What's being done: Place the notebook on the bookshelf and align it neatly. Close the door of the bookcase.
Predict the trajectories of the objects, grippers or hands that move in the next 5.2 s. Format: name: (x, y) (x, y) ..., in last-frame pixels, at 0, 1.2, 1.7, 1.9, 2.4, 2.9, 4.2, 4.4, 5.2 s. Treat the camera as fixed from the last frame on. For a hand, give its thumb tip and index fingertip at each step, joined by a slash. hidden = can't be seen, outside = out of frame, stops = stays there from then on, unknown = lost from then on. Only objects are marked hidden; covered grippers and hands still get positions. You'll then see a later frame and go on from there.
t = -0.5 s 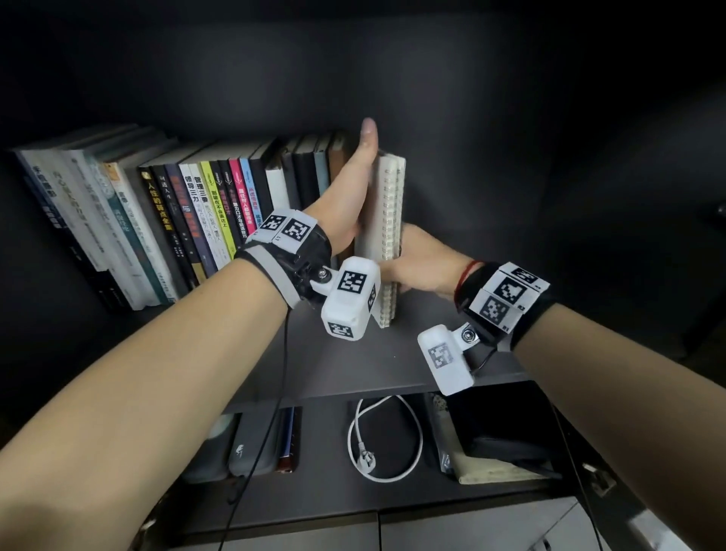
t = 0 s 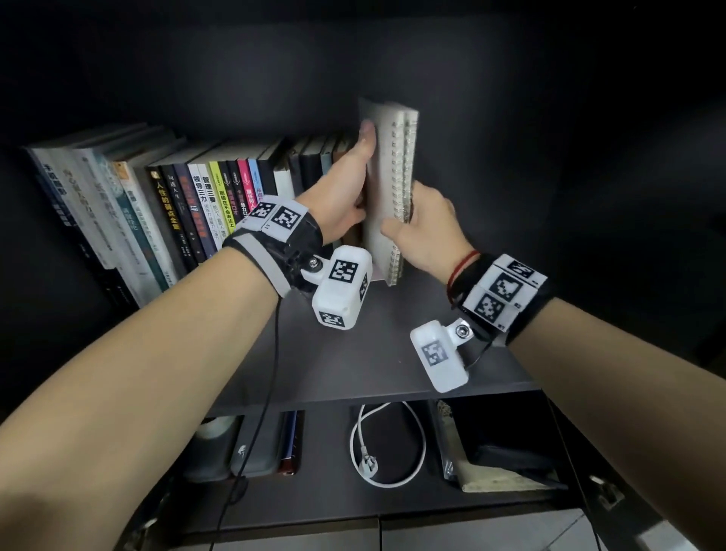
cream spiral-bound notebooks: (392, 193) (369, 209) (368, 210) (365, 210) (366, 211) (368, 217) stops
left hand: (368, 122)/(393, 154) (380, 210)/(336, 207) (378, 208)/(342, 200) (375, 213)/(337, 203) (355, 246)/(329, 239) (339, 299)/(330, 309) unknown
right hand: (387, 221)/(382, 201) (393, 226)/(390, 238) (359, 253)/(389, 241) (353, 254)/(387, 242) (351, 253)/(381, 247) (366, 320)/(376, 327) unknown

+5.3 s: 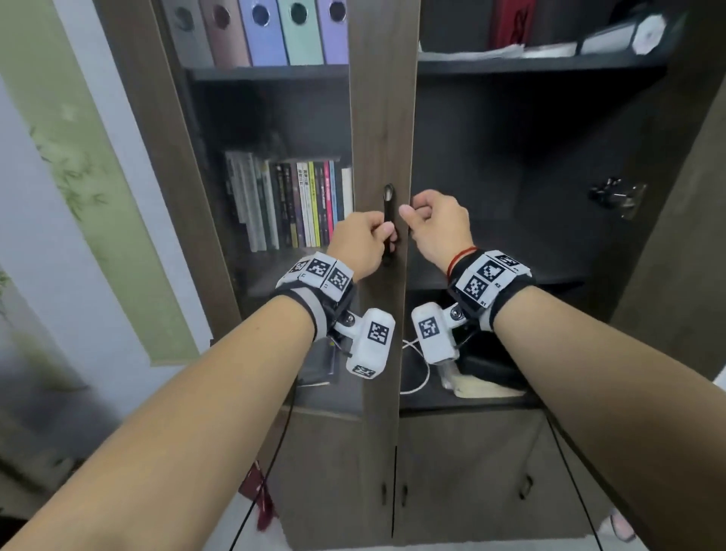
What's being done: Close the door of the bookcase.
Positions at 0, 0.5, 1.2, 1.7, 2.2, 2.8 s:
wood-framed glass bookcase door: (284, 170) (289, 163) (365, 248) stops
wood-framed glass bookcase door: (692, 227) (692, 227) outside outside (584, 191) (538, 167)
left hand: (389, 223)/(395, 243) (390, 205)/(390, 220) outside outside (464, 245)/(440, 243) (409, 220)/(392, 228)
right hand: (403, 207)/(408, 209) (403, 198)/(404, 197) outside outside (476, 248)/(470, 275) (420, 214)/(420, 234)

